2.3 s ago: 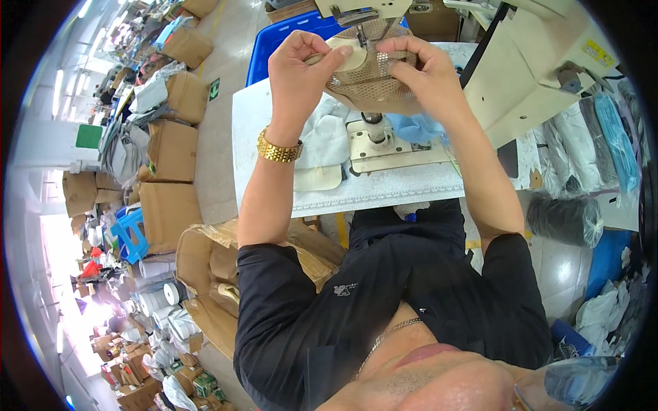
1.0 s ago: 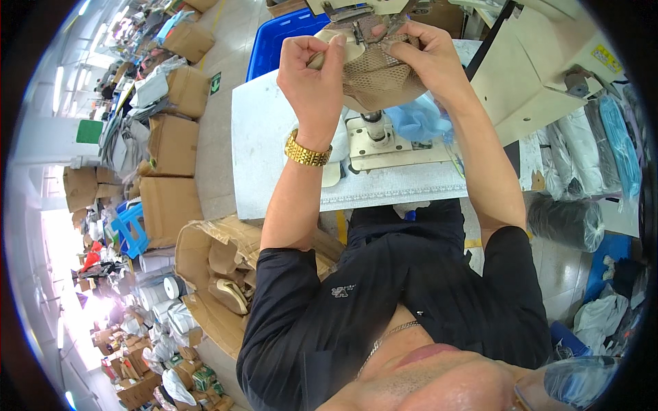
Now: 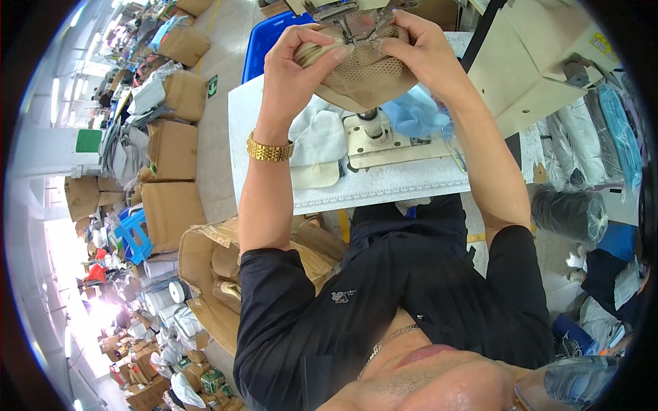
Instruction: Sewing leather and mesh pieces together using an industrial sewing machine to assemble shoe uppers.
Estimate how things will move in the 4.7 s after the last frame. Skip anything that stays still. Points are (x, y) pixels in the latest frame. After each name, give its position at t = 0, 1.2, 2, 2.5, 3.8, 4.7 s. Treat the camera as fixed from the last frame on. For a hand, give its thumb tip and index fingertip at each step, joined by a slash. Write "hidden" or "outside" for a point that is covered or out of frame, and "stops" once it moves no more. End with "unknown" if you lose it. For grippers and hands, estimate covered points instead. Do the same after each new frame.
tan mesh piece with beige leather trim: (363, 66) (352, 59) (357, 64) (355, 53) (376, 51) (396, 74)
left hand: (345, 54)/(329, 43) (334, 64)/(329, 57) (330, 76)/(342, 64) (341, 82)/(347, 68) (340, 70)/(342, 55) (335, 71)/(332, 50)
right hand: (381, 44)/(370, 26) (414, 30)/(413, 15) (404, 103)/(379, 95) (404, 93)/(377, 89) (411, 85)/(393, 77) (403, 136)/(378, 117)

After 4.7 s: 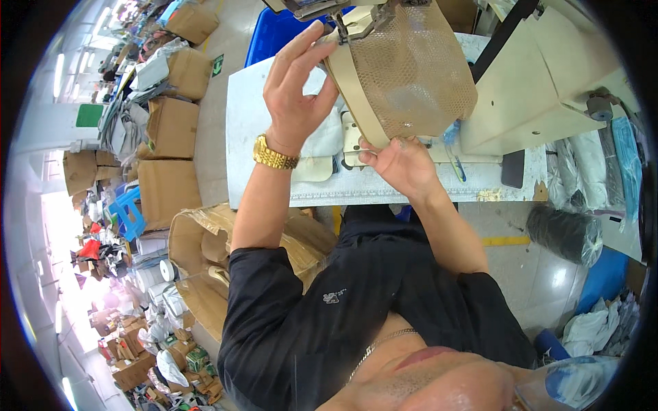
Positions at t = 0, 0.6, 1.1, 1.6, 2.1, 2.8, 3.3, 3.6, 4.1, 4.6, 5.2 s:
tan mesh piece with beige leather trim: (401, 74) (405, 74) (408, 73) (406, 88) (408, 81) (407, 78) (404, 78) (403, 77) (402, 71) (400, 72) (399, 82)
left hand: (335, 65)/(333, 43) (337, 70)/(339, 46) (341, 74)/(340, 54) (354, 75)/(347, 54) (347, 72)/(348, 53) (343, 67)/(347, 54) (342, 67)/(348, 57) (340, 72)/(348, 63) (342, 63)/(345, 49) (346, 70)/(351, 59) (348, 65)/(351, 52)
right hand: (402, 141)/(377, 117) (405, 139)/(385, 118) (406, 154)/(375, 142) (445, 141)/(456, 110) (456, 130)/(459, 100) (455, 116)/(455, 89) (449, 112)/(446, 85) (450, 112)/(447, 86) (446, 96)/(440, 78) (454, 75)/(474, 46) (404, 85)/(401, 64)

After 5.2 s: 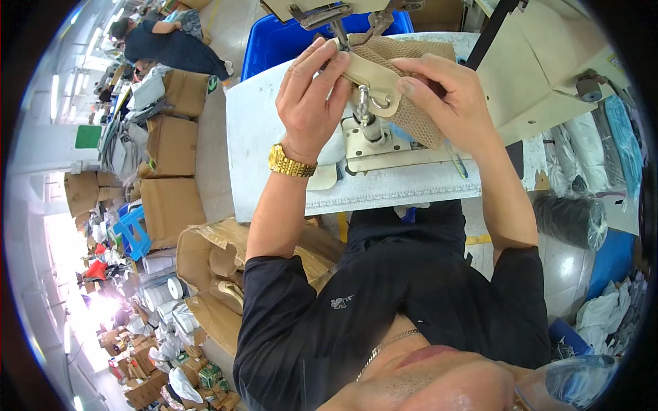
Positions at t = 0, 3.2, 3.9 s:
tan mesh piece with beige leather trim: (396, 84) (406, 93) (404, 98)

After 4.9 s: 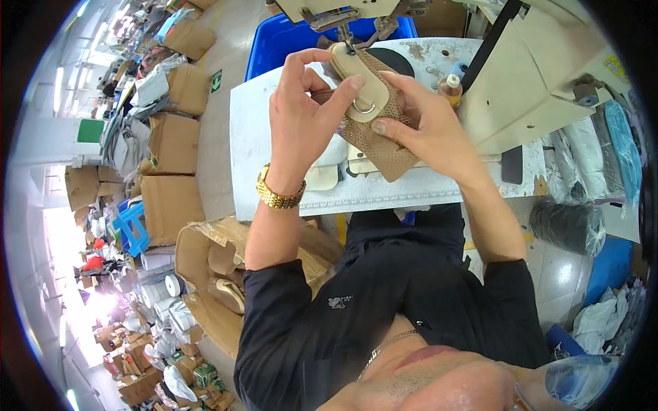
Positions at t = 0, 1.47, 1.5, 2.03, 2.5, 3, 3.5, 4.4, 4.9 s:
tan mesh piece with beige leather trim: (374, 108) (345, 118) (345, 116) (347, 118) (352, 115) (354, 106) (354, 99) (359, 87) (358, 80)
left hand: (358, 84)/(328, 60) (338, 77)/(321, 47) (337, 78)/(320, 48) (337, 63)/(326, 39) (335, 58)/(324, 31) (326, 62)/(323, 48) (332, 64)/(319, 60) (335, 65)/(324, 57) (335, 58)/(321, 53)
right hand: (375, 129)/(377, 82) (355, 104)/(366, 57) (354, 103)/(366, 56) (352, 88)/(356, 51) (356, 75)/(354, 54) (367, 70)/(365, 64) (365, 81)/(369, 86) (364, 63)/(364, 54) (368, 57)/(362, 42)

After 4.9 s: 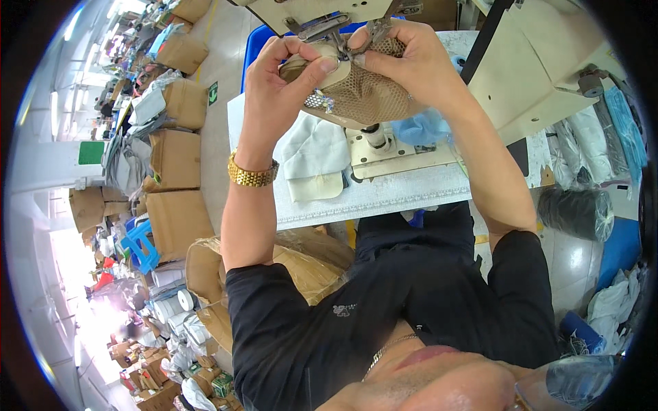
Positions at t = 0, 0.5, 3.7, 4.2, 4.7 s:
tan mesh piece with beige leather trim: (355, 86) (360, 87) (359, 71) (356, 67) (345, 68)
left hand: (329, 65)/(314, 61) (328, 65)/(310, 62) (329, 64)/(327, 47) (336, 65)/(322, 53) (306, 90)/(297, 73)

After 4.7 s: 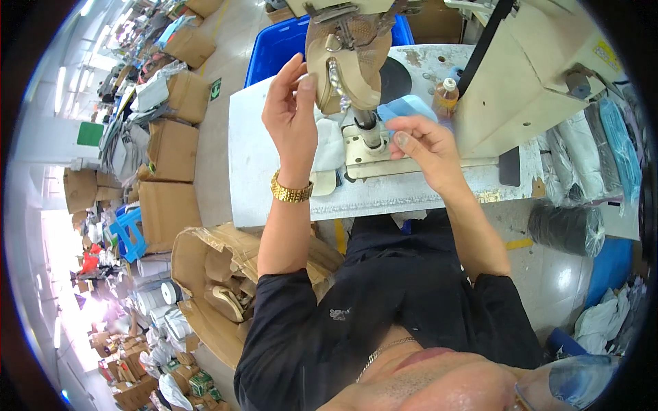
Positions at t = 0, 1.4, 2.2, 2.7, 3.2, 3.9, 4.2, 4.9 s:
tan mesh piece with beige leather trim: (349, 60) (349, 54) (366, 62) (370, 57) (369, 54) (373, 51) (372, 51) (394, 64)
left hand: (309, 77)/(303, 61) (339, 98)/(348, 73) (328, 85)/(339, 72) (332, 81)/(343, 68) (346, 89)/(356, 77) (342, 76)/(349, 65) (348, 84)/(353, 74) (341, 75)/(344, 66)
right hand: (398, 135)/(387, 126) (403, 140)/(381, 138) (407, 98)/(382, 84) (413, 96)/(392, 86) (412, 89)/(391, 77) (407, 82)/(384, 71) (410, 84)/(389, 74) (421, 104)/(398, 86)

